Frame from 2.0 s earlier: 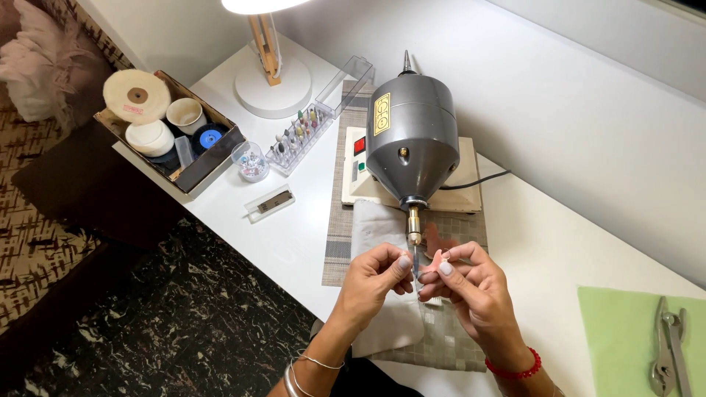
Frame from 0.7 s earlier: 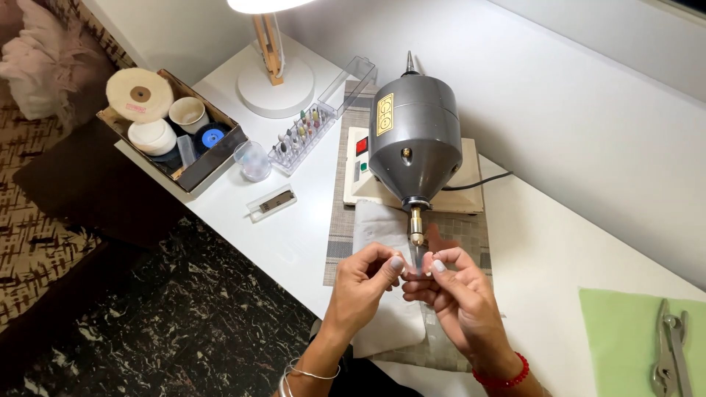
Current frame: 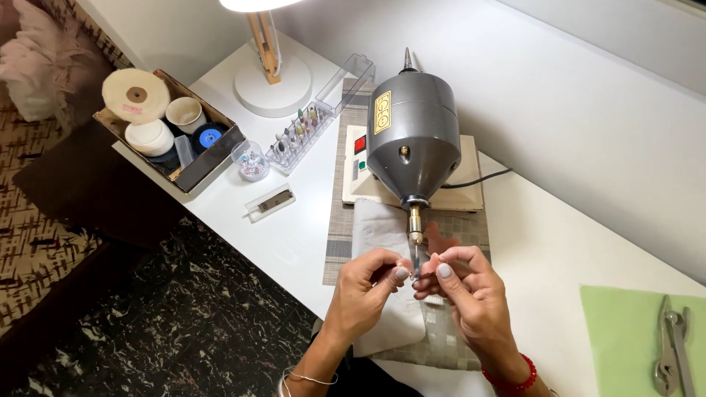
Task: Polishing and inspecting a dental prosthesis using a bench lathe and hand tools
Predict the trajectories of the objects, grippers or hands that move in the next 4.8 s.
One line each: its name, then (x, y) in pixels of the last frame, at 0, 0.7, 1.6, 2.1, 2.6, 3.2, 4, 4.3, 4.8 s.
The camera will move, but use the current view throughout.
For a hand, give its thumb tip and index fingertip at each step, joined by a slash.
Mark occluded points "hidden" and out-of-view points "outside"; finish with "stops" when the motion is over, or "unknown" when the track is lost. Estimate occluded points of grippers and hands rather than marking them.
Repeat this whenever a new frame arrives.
pink partial denture: (424, 270) (434, 274) (416, 271) (413, 272) (409, 272) stops
left hand: (407, 268)/(409, 270) (413, 271)/(417, 277) (398, 257)/(398, 263) (394, 259)/(392, 265) (393, 258)/(388, 260) (395, 250)/(390, 255) (392, 245)/(387, 264) stops
right hand: (443, 269)/(440, 264) (451, 273)/(447, 269) (437, 266)/(432, 271) (433, 272)/(429, 271) (426, 270)/(419, 271) (421, 271)/(406, 272) (428, 272)/(409, 289) (428, 272)/(412, 292) (424, 274)/(404, 286)

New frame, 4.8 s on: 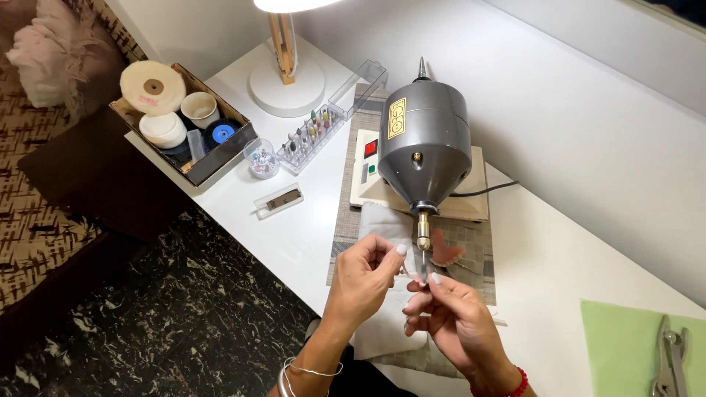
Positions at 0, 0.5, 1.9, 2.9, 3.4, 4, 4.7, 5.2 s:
pink partial denture: (416, 276) (416, 280) (418, 279) (414, 275) (408, 277) (411, 281) (432, 277) (437, 277)
left hand: (403, 247)/(398, 265) (408, 254)/(405, 259) (409, 258)/(410, 261) (405, 252)/(403, 256) (397, 254)/(395, 258) (399, 254)/(397, 262) (409, 264)/(411, 267) (413, 284)/(420, 280)
right hand: (433, 279)/(412, 290) (428, 284)/(403, 286) (423, 289)/(401, 282) (420, 287)/(399, 273) (416, 290)/(397, 279) (411, 289)/(398, 295) (435, 291)/(425, 290) (452, 285)/(442, 277)

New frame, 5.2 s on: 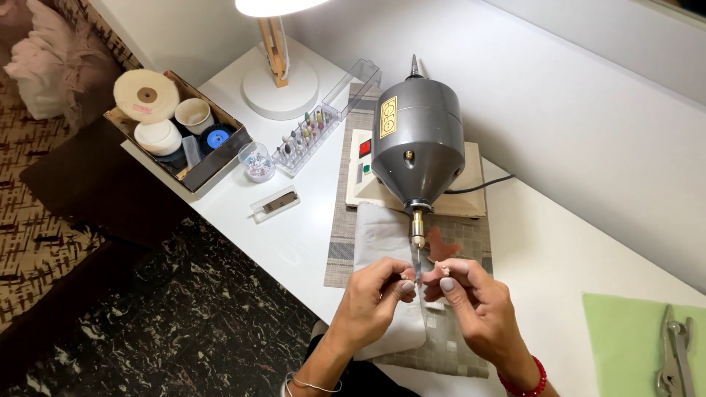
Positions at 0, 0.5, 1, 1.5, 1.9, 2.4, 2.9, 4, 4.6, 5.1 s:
pink partial denture: (430, 275) (437, 277) (434, 279) (437, 278) (431, 277) (431, 274) (437, 281) (410, 282) stops
left hand: (406, 282)/(413, 278) (419, 282)/(426, 283) (412, 278)/(415, 285) (415, 280)/(420, 284) (411, 276)/(415, 281) (410, 275)/(415, 277) (416, 280)/(415, 283) (401, 286)/(398, 263) (410, 287)/(413, 277) (411, 284)/(414, 279)
right hand: (445, 282)/(436, 274) (457, 282)/(449, 275) (451, 281)/(444, 280) (456, 279)/(447, 273) (448, 277)/(441, 272) (446, 280)/(441, 279) (449, 289)/(449, 289) (413, 287)/(413, 288) (425, 287)/(422, 288) (425, 286)/(424, 289)

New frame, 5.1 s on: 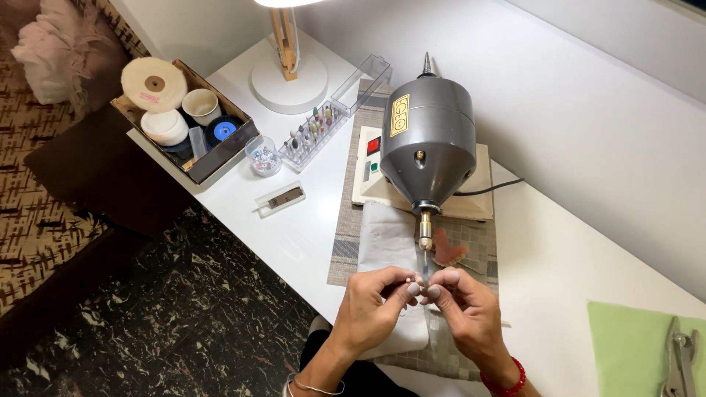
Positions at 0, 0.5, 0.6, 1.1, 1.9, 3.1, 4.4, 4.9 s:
left hand: (417, 286)/(421, 281) (420, 288)/(424, 286) (419, 289)/(425, 286) (420, 291)/(422, 282) (419, 290)/(421, 282) (416, 289)/(419, 280) (407, 284)/(414, 279) (404, 278)/(414, 280)
right hand: (432, 289)/(430, 292) (433, 289)/(429, 294) (434, 289)/(429, 294) (434, 290)/(428, 291) (434, 292)/(430, 294) (432, 292)/(428, 294) (426, 289)/(428, 289) (416, 289)/(433, 279)

